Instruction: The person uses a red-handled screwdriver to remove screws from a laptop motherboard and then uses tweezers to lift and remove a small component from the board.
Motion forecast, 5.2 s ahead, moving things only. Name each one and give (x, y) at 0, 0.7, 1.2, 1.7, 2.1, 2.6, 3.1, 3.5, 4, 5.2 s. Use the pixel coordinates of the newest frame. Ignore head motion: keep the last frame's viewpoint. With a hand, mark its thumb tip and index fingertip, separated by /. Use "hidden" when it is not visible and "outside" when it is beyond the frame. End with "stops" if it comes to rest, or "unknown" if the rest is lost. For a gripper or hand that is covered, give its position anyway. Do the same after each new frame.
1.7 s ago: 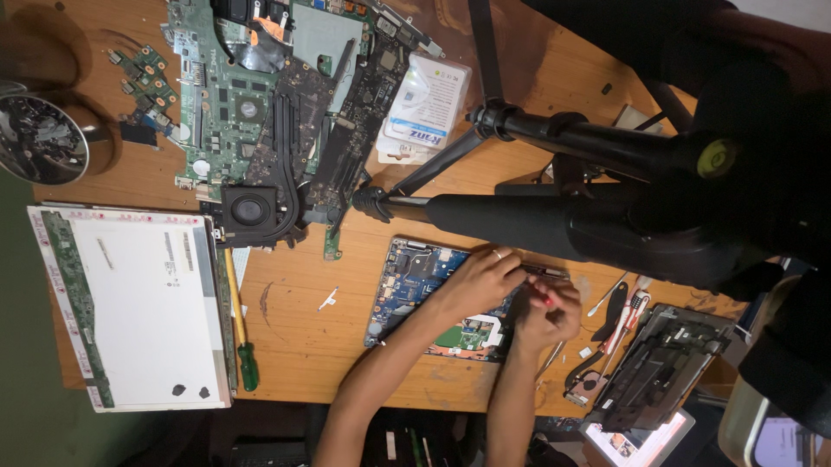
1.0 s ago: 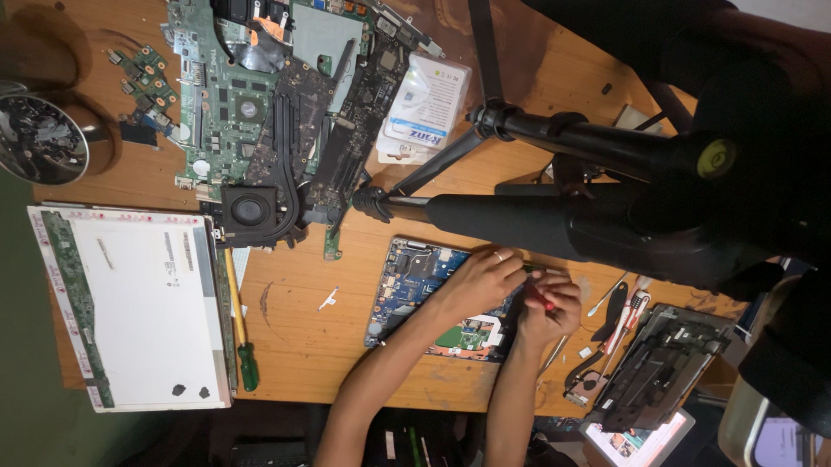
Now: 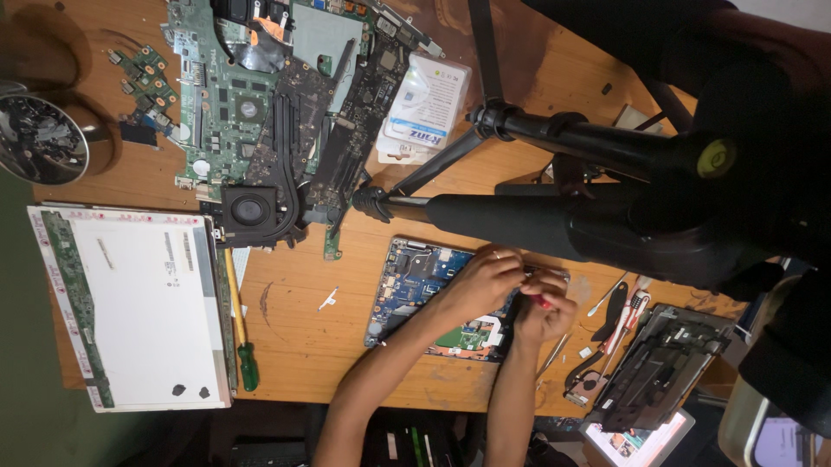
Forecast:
red-handled screwdriver: (541, 301) (544, 293) (541, 291) (521, 274) (515, 270) (513, 266) (518, 273) stops
left hand: (515, 275)/(522, 282) (525, 288)/(524, 279) (526, 283)/(525, 279) (523, 289)/(521, 277) (519, 285)/(518, 275) (524, 287)/(521, 281) (526, 292)/(523, 283) stops
right hand: (536, 306)/(543, 292) (533, 306)/(552, 291) (530, 301)/(544, 282) (546, 300)/(541, 280) (519, 279)/(523, 278) (574, 359)/(580, 355) (548, 352)/(554, 345) (554, 371)/(557, 365) (547, 371)/(547, 364) (551, 369)/(546, 354)

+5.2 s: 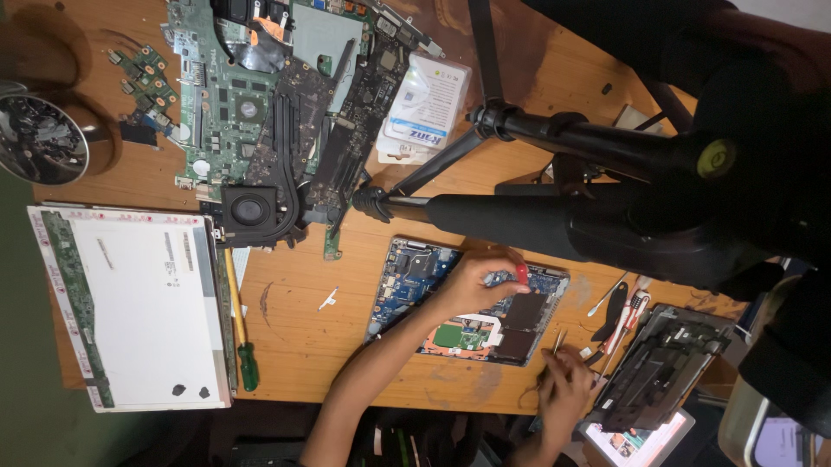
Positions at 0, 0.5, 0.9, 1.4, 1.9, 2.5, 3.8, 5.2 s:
red-handled screwdriver: (522, 274) (523, 274) (545, 317) (552, 354) (571, 362) (579, 371) hidden (518, 462)
left hand: (526, 294)/(522, 282) (527, 294)/(522, 282) (536, 304)/(539, 303) (529, 316)/(544, 319) (507, 276)/(516, 266) (514, 283)/(522, 274) (563, 408)/(590, 407) (556, 340)/(567, 337)
right hand: (551, 369)/(547, 353) (553, 368)/(552, 354) (543, 354)/(558, 345) (540, 359)/(553, 342) (561, 371)/(569, 356) (570, 380)/(582, 365) (508, 465)/(510, 452) outside/(533, 466)

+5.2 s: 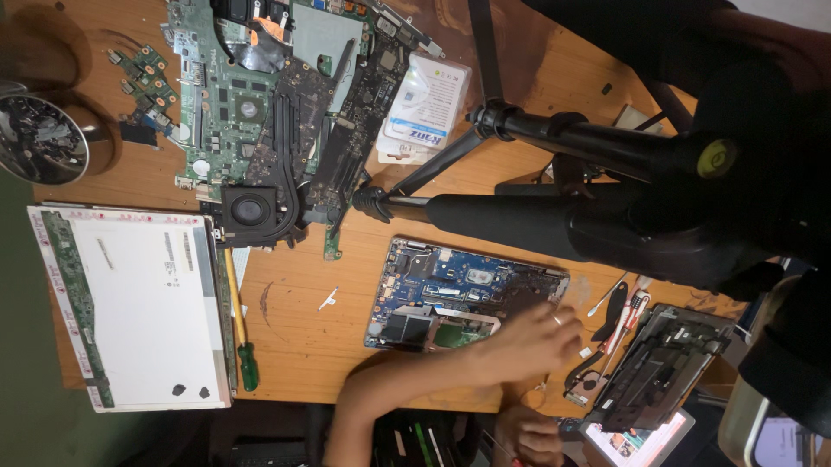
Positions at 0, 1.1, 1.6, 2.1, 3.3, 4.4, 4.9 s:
red-handled screwdriver: (517, 462) (431, 423) (431, 423) (429, 422) (537, 337) (505, 273) (508, 264)
left hand: (555, 341)/(565, 337) (507, 281)/(511, 273) (519, 282)/(521, 276) (506, 272)/(521, 261) (505, 248)/(506, 244) stops
right hand: outside/(532, 466) (424, 416)/(447, 406) (424, 416)/(446, 406) (423, 415)/(445, 406) (525, 324)/(528, 320) (515, 274)/(506, 267) (518, 270)/(510, 256)

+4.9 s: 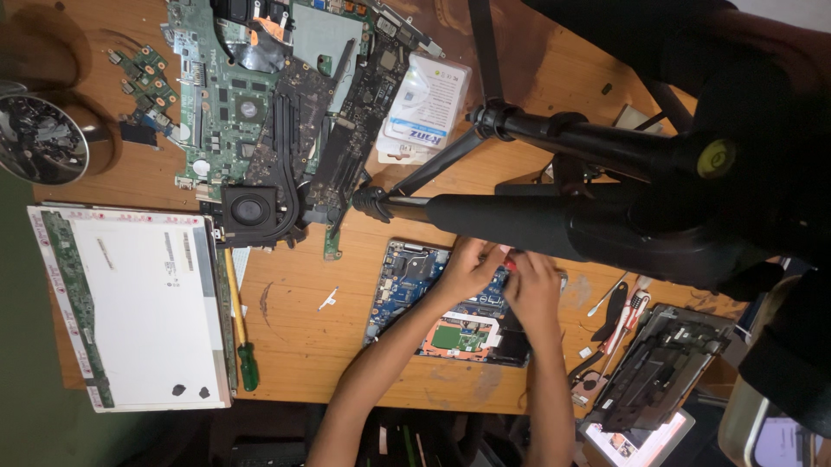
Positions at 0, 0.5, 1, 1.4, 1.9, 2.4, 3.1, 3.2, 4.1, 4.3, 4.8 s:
red-handled screwdriver: (509, 265) (515, 270) (524, 273) (532, 285) (529, 288) (527, 288) (528, 289) (528, 289) (549, 306) (621, 333) (613, 364)
left hand: (504, 246)/(508, 239) (505, 245)/(509, 242) (517, 259)/(528, 245) (514, 272)/(518, 258) (511, 267)/(520, 259) (507, 269)/(517, 260) (514, 270)/(518, 269) (516, 268)/(519, 263) (512, 265)/(512, 260) stops
right hand: (519, 270)/(511, 257) (514, 271)/(511, 257) (519, 267)/(520, 258) (525, 271)/(529, 263) (523, 271)/(528, 262) (520, 269)/(527, 262) (520, 273)/(530, 266) (521, 272)/(528, 267) (534, 281)/(545, 275) (603, 326)/(606, 317) (608, 361)/(616, 349)

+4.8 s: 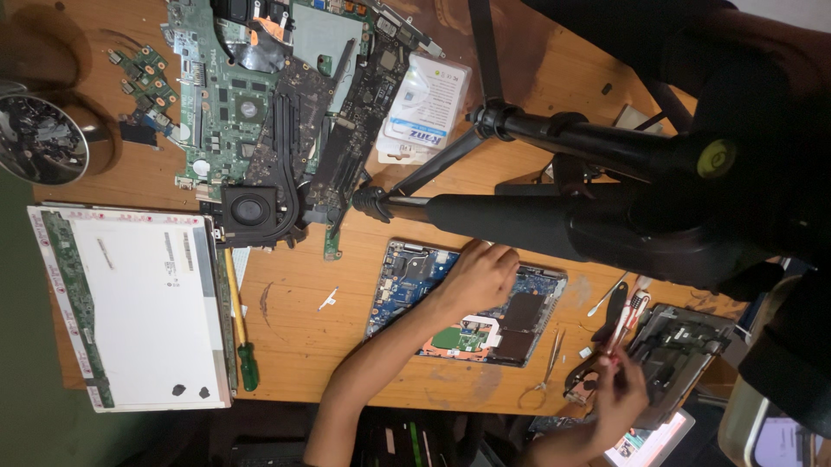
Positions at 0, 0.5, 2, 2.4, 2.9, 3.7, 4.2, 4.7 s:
red-handled screwdriver: (613, 365) (576, 378) (567, 377) stops
left hand: (511, 267)/(511, 264) (507, 267)/(510, 261) (501, 271)/(510, 259) (498, 269)/(510, 259) (500, 273)/(510, 265) (517, 282)/(523, 266) (526, 290)/(538, 287) (422, 336)/(420, 326)
right hand: (608, 362)/(616, 350) (567, 375)/(587, 369) (521, 279)/(522, 274) (526, 275)/(526, 273) (527, 273)/(527, 274) (543, 274)/(541, 275) (560, 285)/(556, 277) (564, 279)/(561, 276)

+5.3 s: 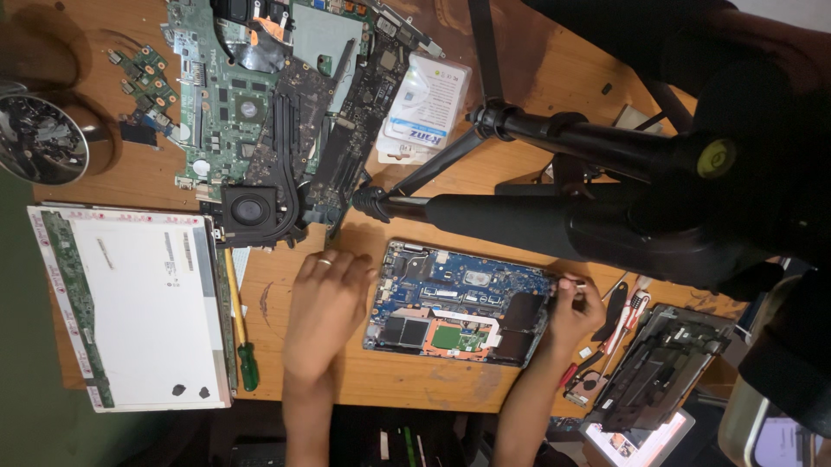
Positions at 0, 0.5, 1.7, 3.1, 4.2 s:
left hand: (369, 271)/(364, 269) (374, 267)/(367, 259) (389, 271)/(378, 259) (393, 273)/(381, 262) (390, 277)/(383, 248)
right hand: (564, 277)/(566, 274) (555, 278)/(555, 274) (540, 278)/(545, 274) (540, 267)/(550, 261) (533, 271)/(546, 262)

